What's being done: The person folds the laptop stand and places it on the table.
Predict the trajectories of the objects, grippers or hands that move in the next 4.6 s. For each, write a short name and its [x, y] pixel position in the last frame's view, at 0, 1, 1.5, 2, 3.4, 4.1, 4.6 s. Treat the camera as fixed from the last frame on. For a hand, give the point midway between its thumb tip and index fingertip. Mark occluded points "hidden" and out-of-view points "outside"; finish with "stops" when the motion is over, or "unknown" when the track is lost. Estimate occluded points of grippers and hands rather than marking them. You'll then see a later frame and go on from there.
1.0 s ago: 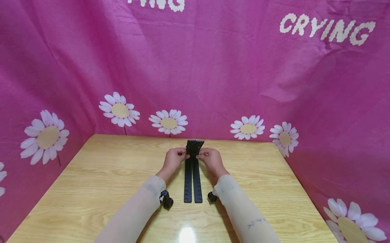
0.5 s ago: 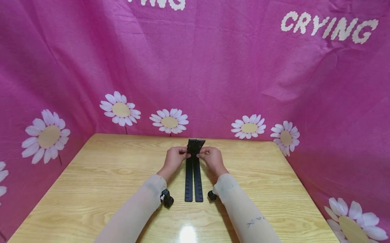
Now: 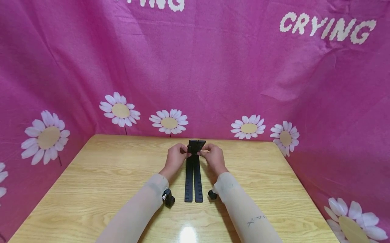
left hand: [192, 152] [193, 151] [193, 152] [193, 157] [192, 166] stops
right hand: [201, 150] [199, 152] [201, 154] [200, 158] [200, 164] stops

